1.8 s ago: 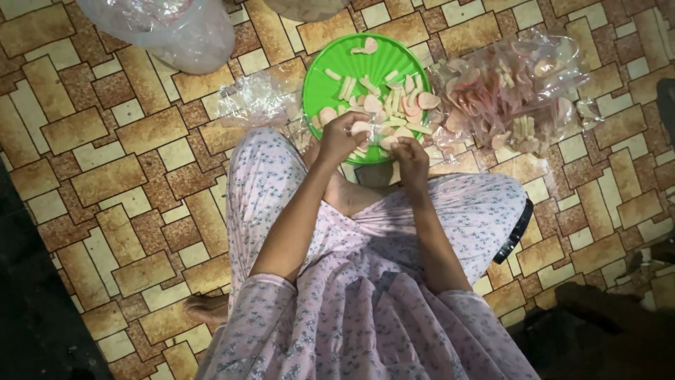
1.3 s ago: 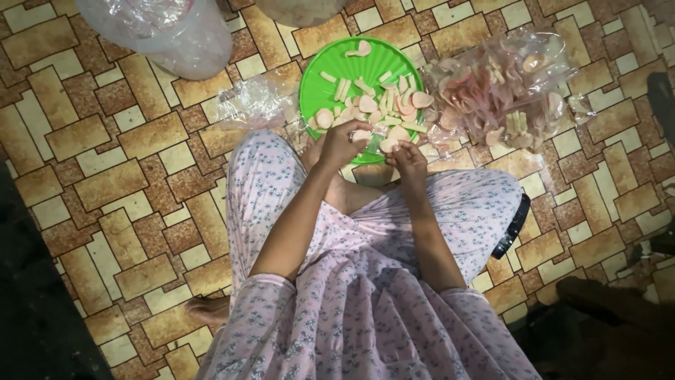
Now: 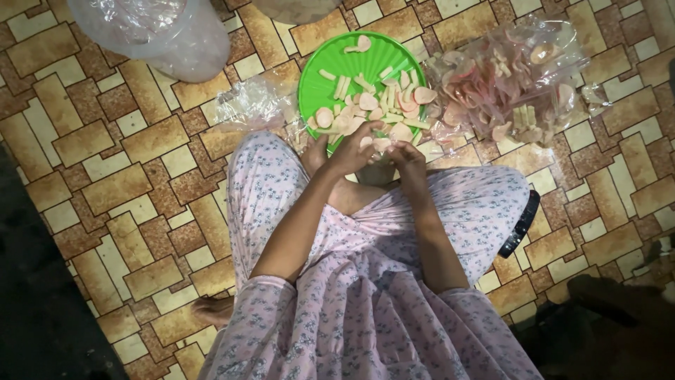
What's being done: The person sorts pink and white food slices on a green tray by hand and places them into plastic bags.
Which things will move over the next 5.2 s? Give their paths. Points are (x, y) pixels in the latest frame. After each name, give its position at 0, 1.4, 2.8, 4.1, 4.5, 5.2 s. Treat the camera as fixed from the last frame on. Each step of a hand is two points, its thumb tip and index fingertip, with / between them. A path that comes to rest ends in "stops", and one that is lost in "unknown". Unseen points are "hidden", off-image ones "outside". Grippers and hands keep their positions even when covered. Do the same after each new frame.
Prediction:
small clear plastic bag of slices: (373, 146) (316, 112) (330, 112) (371, 141) stops
round pink food slice: hidden hidden (350, 121) (386, 144) stops
left hand: (382, 148)/(387, 120) (316, 105)/(311, 92) (327, 107)/(324, 94) (368, 144)/(375, 129) (376, 148)/(380, 127) (380, 148)/(383, 125)
right hand: (387, 148)/(391, 142) (378, 148)/(380, 141) (349, 124)/(351, 120) (390, 147)/(394, 142) (390, 147)/(394, 141) (385, 148)/(394, 137)

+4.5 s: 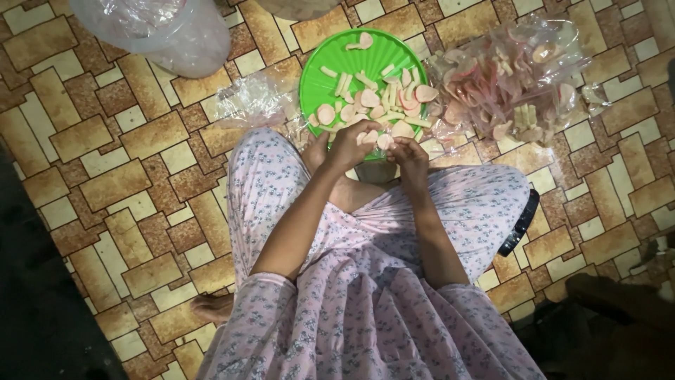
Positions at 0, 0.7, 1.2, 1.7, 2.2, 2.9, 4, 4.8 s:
small clear plastic bag of slices: (373, 140) (374, 139) (372, 148) (368, 158) (370, 157) (368, 154) (522, 114) (512, 72)
round pink food slice: (385, 141) (383, 138) (378, 145) (369, 157) (370, 157) (366, 153) hidden hidden
left hand: (377, 146)/(381, 124) (381, 145)/(384, 122) (377, 138)/(376, 123) (373, 145)/(376, 141) (376, 145)/(377, 142) (367, 142)/(369, 144) (357, 130)/(361, 119) (280, 98)/(276, 85)
right hand: (391, 145)/(395, 138) (385, 145)/(394, 134) (389, 145)/(397, 132) (382, 152)/(393, 135) (375, 151)/(375, 150) (377, 155)/(380, 156) (511, 121)/(533, 115) (394, 147)/(394, 140)

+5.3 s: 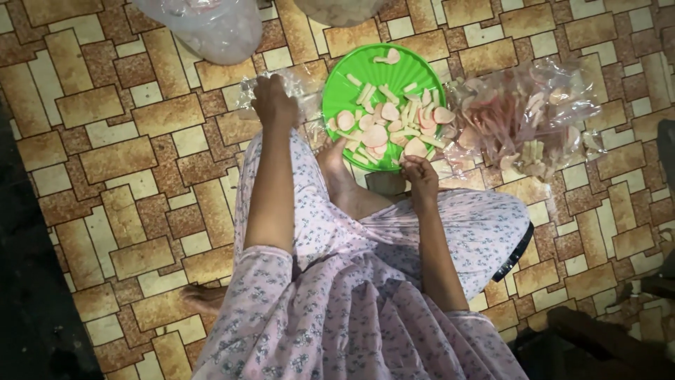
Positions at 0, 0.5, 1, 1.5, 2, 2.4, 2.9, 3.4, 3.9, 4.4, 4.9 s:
small clear plastic bag: hidden (272, 70) (400, 155) (390, 168) (393, 152) (397, 166) (394, 170) (399, 168) (396, 169) (400, 157) (396, 168)
left hand: (291, 98)/(281, 86) (274, 69)/(273, 66) (398, 158)/(404, 141) (388, 167)/(394, 155) (374, 135)/(376, 125) (399, 162)/(400, 157) (399, 168)/(395, 167) (398, 163)/(391, 161) (400, 170)/(394, 166) (398, 162)/(401, 144) (396, 168)/(403, 152)
right hand: (407, 163)/(408, 155) (408, 163)/(410, 155) (419, 156)/(412, 154) (401, 166)/(402, 160) (412, 159)/(413, 155) (400, 163)/(403, 159) (391, 171)/(394, 169) (406, 164)/(415, 163) (397, 169)/(399, 163) (404, 166)/(408, 154) (396, 166)/(397, 158)

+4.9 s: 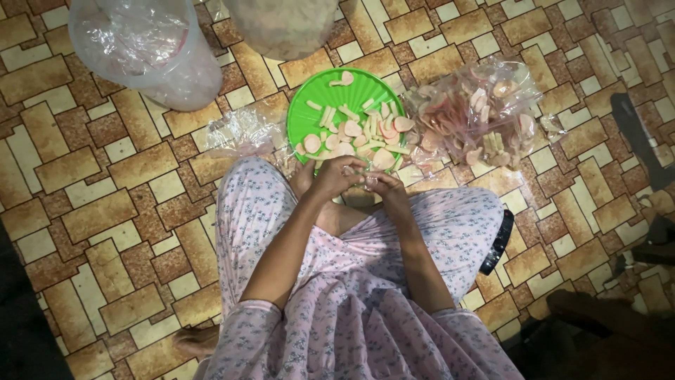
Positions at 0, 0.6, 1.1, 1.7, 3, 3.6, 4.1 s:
small clear plastic bag: (363, 182) (362, 184) (359, 183) (338, 148) (341, 150) stops
left hand: (363, 181)/(367, 165) (362, 185)/(365, 173) (359, 177)/(360, 173) (332, 147)/(332, 141) stops
right hand: (363, 180)/(363, 172) (365, 184)/(363, 180) (365, 184)/(363, 177) (394, 162)/(398, 159) (368, 159)/(368, 153) (362, 157)/(363, 150) (359, 155)/(362, 145)

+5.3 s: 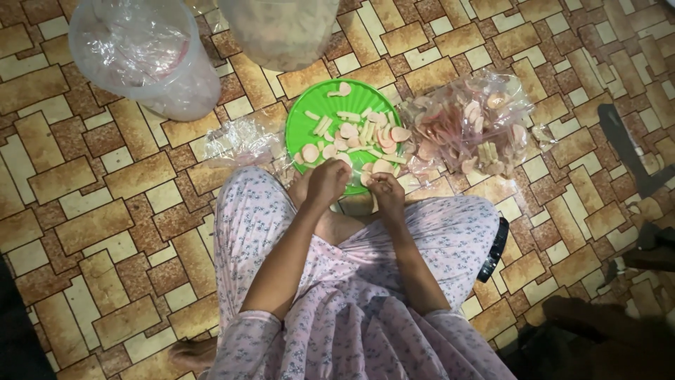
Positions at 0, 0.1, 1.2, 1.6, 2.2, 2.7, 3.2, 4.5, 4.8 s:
round pale pink food slice: (367, 178) (365, 180) (358, 181) (359, 183) (356, 185) (355, 186) (355, 186) (345, 175) (343, 170)
left hand: (347, 174)/(350, 172) (354, 179)/(354, 177) (357, 186)/(358, 163) (356, 189)/(362, 171) (357, 183)/(362, 173) (358, 186)/(363, 174) (357, 186)/(362, 173) (346, 170)/(348, 159) (336, 163)/(337, 151)

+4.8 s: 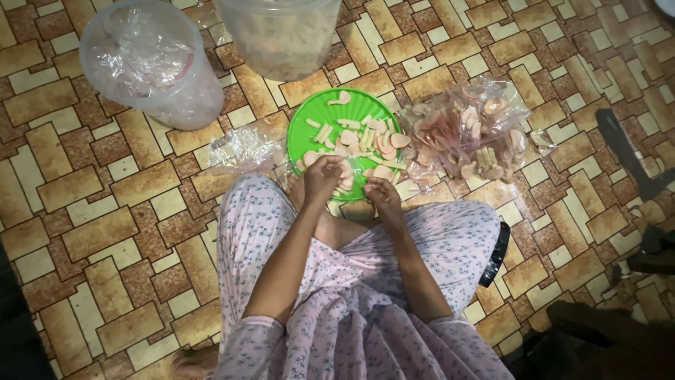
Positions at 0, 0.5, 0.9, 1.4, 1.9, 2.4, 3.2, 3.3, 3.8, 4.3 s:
right hand: (366, 188)/(371, 178) (366, 190)/(369, 179) (365, 191)/(368, 182) (360, 215)/(353, 205) (450, 220)/(473, 207) (429, 237)/(463, 223) (393, 275)/(374, 281) (397, 273)/(379, 277) (412, 231)/(401, 230) (428, 214)/(421, 206)

